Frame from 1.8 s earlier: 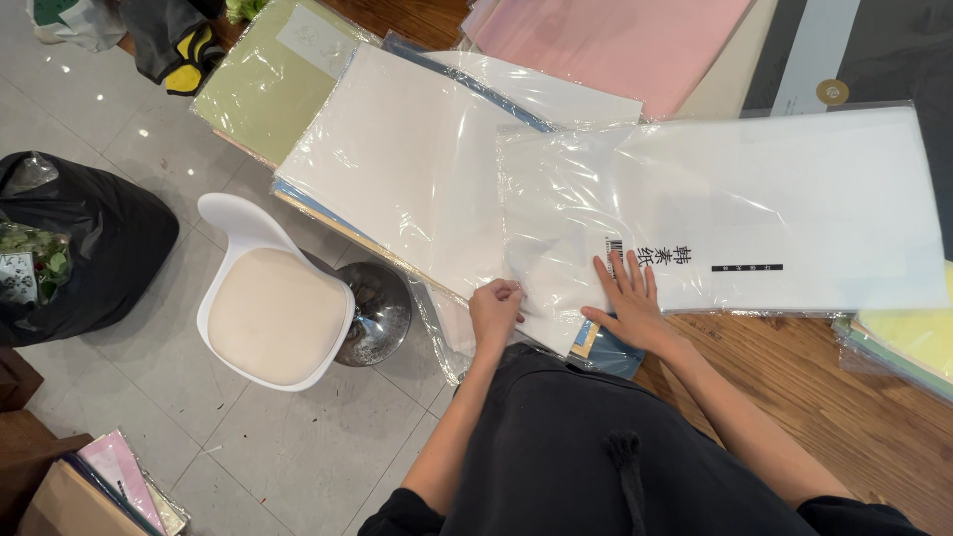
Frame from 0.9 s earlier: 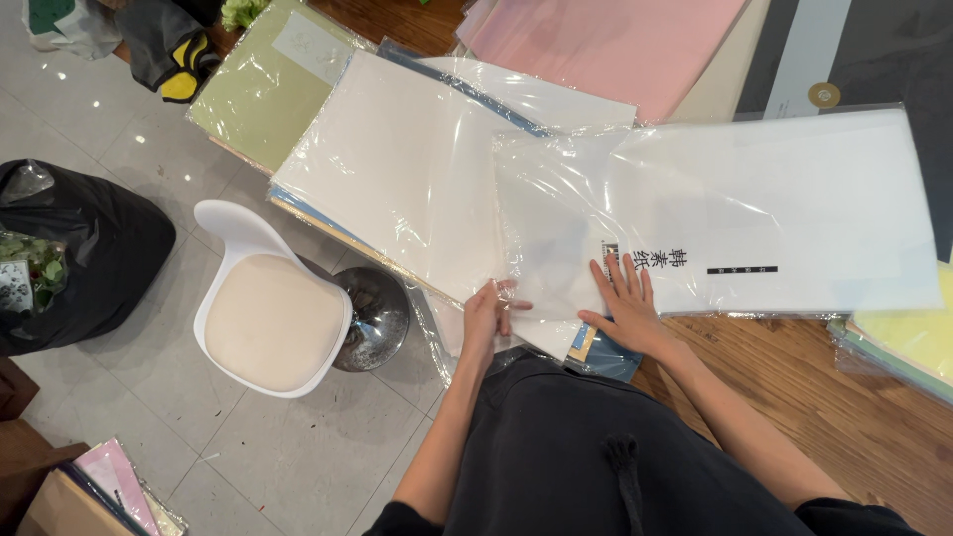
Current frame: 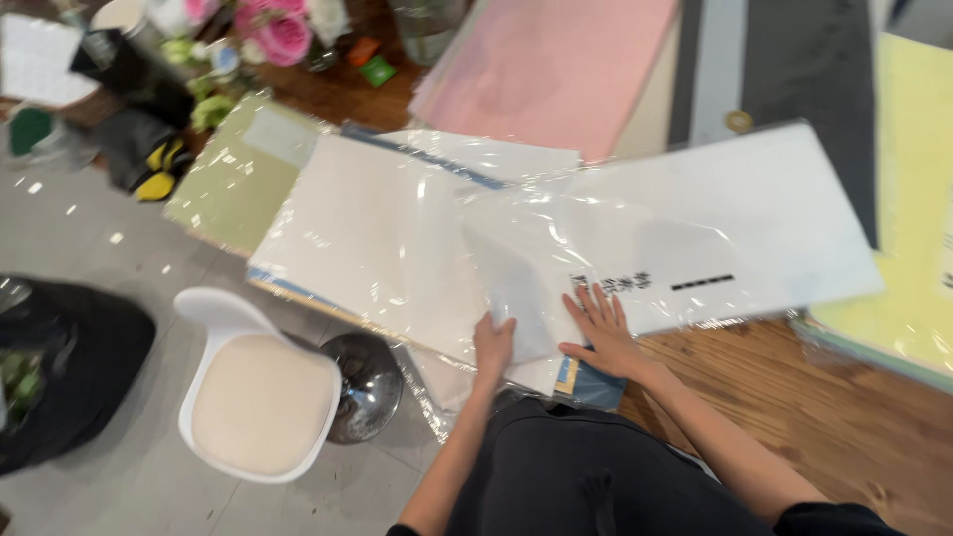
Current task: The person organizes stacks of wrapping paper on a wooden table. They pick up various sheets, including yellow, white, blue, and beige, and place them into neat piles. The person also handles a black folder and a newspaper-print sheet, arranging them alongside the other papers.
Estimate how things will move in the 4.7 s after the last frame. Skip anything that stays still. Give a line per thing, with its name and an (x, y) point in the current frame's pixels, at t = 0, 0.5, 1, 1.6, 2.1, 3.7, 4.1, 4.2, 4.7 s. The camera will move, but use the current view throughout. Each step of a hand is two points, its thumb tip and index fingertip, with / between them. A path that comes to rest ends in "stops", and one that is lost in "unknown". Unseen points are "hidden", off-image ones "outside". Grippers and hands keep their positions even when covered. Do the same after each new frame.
white paper pack with black lettering: (670, 246) (596, 314) (610, 316) (665, 307) (814, 392) (761, 479) stops
off-white paper pack in clear sleeve: (380, 238) (380, 238) (380, 238) (380, 238) (380, 238) (644, 305) (719, 349) (746, 365) (735, 365)
yellow paper stack with rose label: (908, 208) (908, 208) outside outside stops
left hand: (519, 314)/(491, 311) (416, 308)/(395, 298) (435, 292)/(437, 296) (468, 300)/(471, 302) (595, 359)/(599, 357) (557, 346)/(559, 325) (532, 360)/(536, 347) (538, 348)/(544, 339) (557, 244)/(579, 228)
right hand: (556, 351)/(563, 302) (741, 369)/(766, 352) (924, 347)/(875, 323) (872, 298)/(864, 309) (894, 366)/(946, 366) (825, 296)/(827, 298) (852, 329)/(856, 291) (774, 325)/(775, 292) (614, 318)/(615, 301)

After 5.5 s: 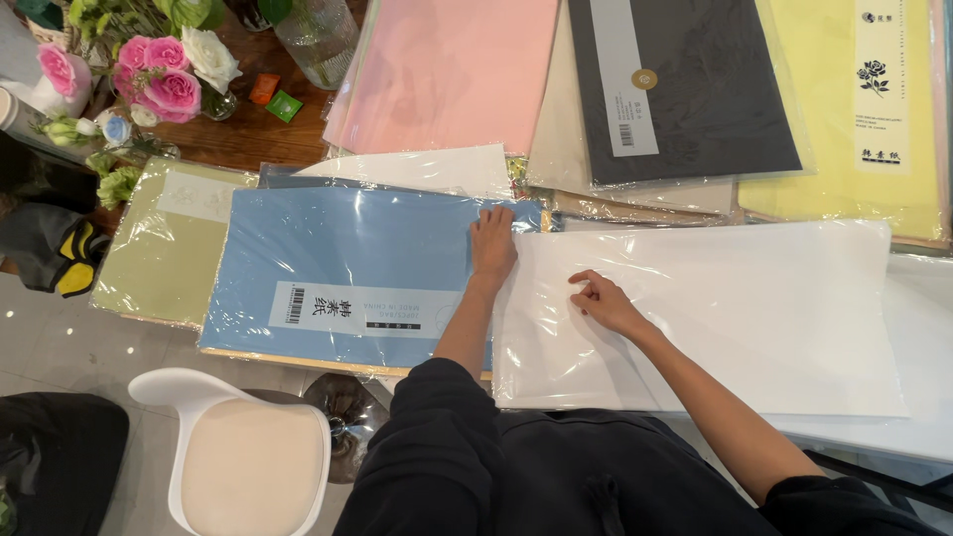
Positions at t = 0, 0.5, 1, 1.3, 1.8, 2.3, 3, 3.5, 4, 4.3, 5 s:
off-white paper pack in clear sleeve: (697, 317) (699, 313) (702, 316) (704, 315) (661, 316) (613, 328) (654, 317) (699, 305) (702, 306) (696, 309) (688, 309)
left hand: (507, 241)/(514, 223) (509, 231)/(518, 216) (515, 231)/(514, 217) (532, 236)/(522, 229) (519, 223)/(520, 223) (507, 246)/(525, 252) (500, 235)/(501, 237) (496, 250)/(478, 244) (499, 267)/(485, 247) (496, 270)/(492, 254) (481, 263)/(478, 250)
right hand: (571, 302)/(566, 285) (570, 297)/(566, 283) (517, 233)/(516, 233) (519, 228)/(515, 232) (513, 237)/(515, 236) (530, 246)/(528, 255) (521, 245)/(517, 245) (519, 239)/(522, 243) (518, 240)/(524, 243) (510, 239)/(520, 242) (478, 265)/(502, 257)

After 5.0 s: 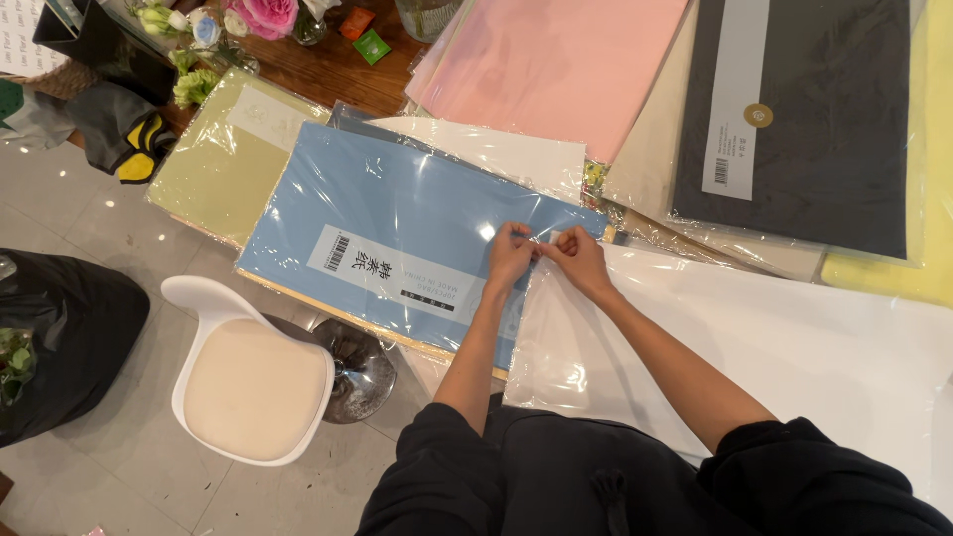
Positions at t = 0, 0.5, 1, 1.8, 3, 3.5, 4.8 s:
left hand: (535, 244)/(535, 231) (543, 239)/(538, 232) (554, 241)/(543, 233) (556, 244)/(547, 232) (557, 250)/(551, 237) (556, 246)/(549, 234) (546, 225)/(559, 227)
right hand: (531, 246)/(556, 245) (553, 247)/(555, 246) (550, 243)/(557, 240) (551, 247)/(560, 245) (554, 248)/(558, 240) (553, 247)/(555, 239) (560, 211)/(550, 220)

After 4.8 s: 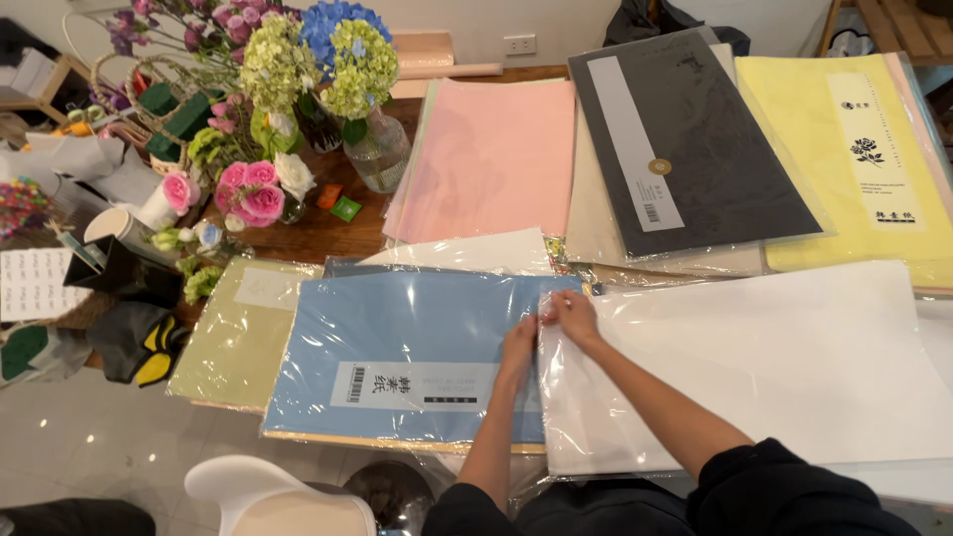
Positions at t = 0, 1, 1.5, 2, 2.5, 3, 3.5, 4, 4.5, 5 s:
off-white paper pack in clear sleeve: (737, 369) (707, 118) outside outside (897, 149) (833, 193) stops
blue paper pack in clear sleeve: (417, 357) (417, 357) (417, 357) (417, 357) (417, 357) (417, 357) (450, 366) (492, 322) (617, 279) (597, 374)
left hand: (536, 305)/(548, 305) outside outside (896, 275)/(931, 256) (722, 280)/(718, 281) (617, 401)/(579, 361) (438, 419)/(410, 411) (368, 412)/(396, 406) (365, 294)/(360, 298) (430, 404)/(429, 406)
right hand: (544, 291)/(538, 301) (861, 235)/(886, 230) (761, 248)/(761, 233) (947, 235)/(952, 241) outside (708, 305)/(699, 298) (580, 353)/(586, 356) (610, 276)/(616, 282) (862, 252)/(817, 226) (799, 351)/(796, 343)

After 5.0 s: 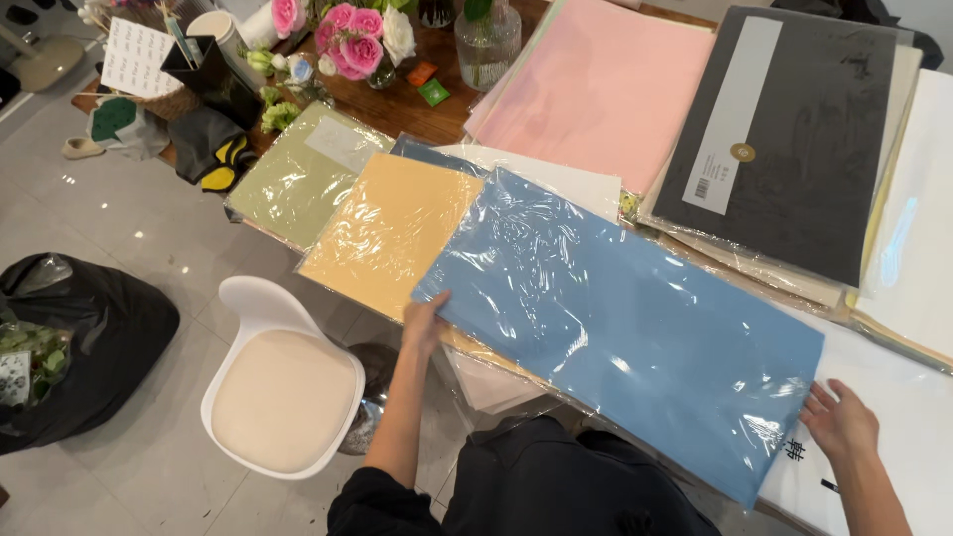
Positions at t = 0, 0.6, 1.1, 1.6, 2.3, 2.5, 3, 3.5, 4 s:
blue paper pack in clear sleeve: (618, 328) (714, 278) (761, 315) (754, 309) (753, 303) (752, 306) (741, 315) stops
left hand: (452, 296)/(449, 298) (490, 341)/(479, 318) (555, 359)/(560, 355) (554, 255)/(561, 244) (560, 266)/(564, 252) (553, 279)/(571, 264) (553, 283)/(565, 284) (572, 298)/(582, 296) (565, 316)/(565, 297)

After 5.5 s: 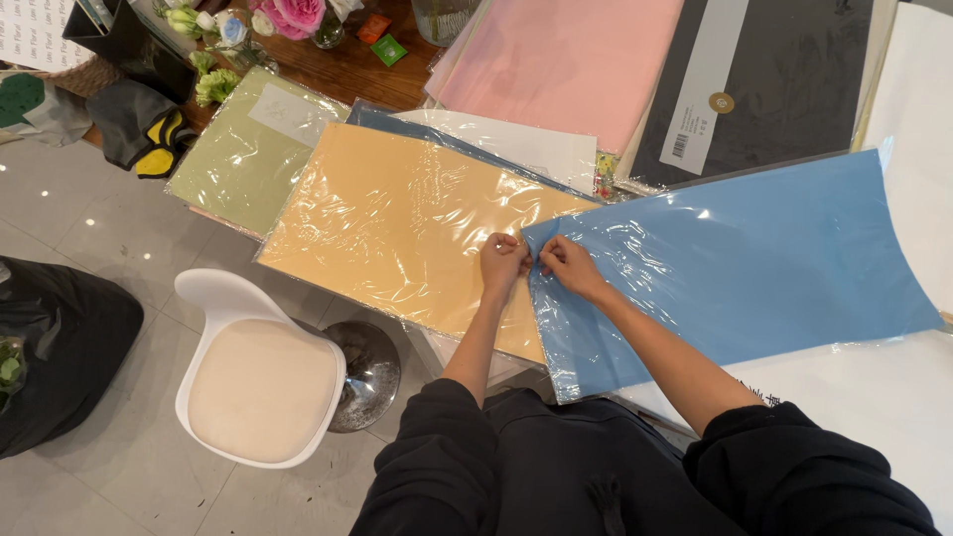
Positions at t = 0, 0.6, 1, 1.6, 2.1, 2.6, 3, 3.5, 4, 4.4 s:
left hand: (533, 246)/(521, 238) (533, 263)/(526, 242) stops

